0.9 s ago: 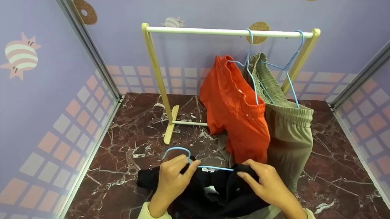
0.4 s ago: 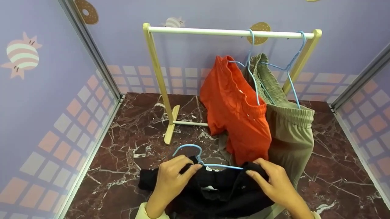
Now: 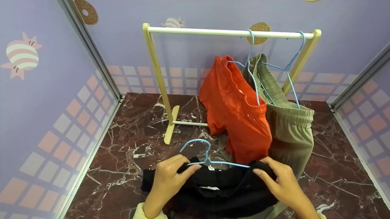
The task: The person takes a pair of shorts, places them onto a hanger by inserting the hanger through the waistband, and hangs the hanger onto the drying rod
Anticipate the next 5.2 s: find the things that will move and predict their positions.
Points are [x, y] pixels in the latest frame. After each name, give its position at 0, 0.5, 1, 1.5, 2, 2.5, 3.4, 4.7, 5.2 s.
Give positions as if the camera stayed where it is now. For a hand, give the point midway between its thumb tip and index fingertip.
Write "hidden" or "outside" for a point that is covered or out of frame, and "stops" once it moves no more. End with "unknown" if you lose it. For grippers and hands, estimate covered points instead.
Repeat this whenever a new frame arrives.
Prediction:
black shorts: [214, 195] [221, 192] [225, 190] [224, 191] [224, 193] [230, 194] [237, 182] [236, 142] [235, 133]
light blue hanger: [208, 161] [218, 155] [220, 154] [218, 157] [217, 156] [219, 153] [251, 141] [264, 93] [249, 75]
left hand: [193, 165] [187, 160] [177, 159] [174, 161] [172, 160] [176, 158] [168, 150] [184, 155] [190, 160]
right hand: [253, 166] [263, 163] [272, 161] [264, 171] [261, 180] [262, 179] [290, 170] [292, 152] [272, 138]

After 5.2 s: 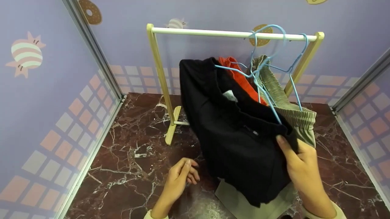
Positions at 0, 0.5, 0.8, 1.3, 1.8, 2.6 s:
black shorts: [238, 134] [229, 125] [223, 122] [211, 119] [208, 116] [204, 119]
light blue hanger: [252, 76] [237, 65] [229, 61] [215, 59] [209, 57] [199, 64]
left hand: [191, 160] [193, 165] [193, 166] [193, 168] [192, 170] [192, 171]
right hand: [274, 139] [251, 127] [241, 122] [227, 114] [219, 108] [211, 109]

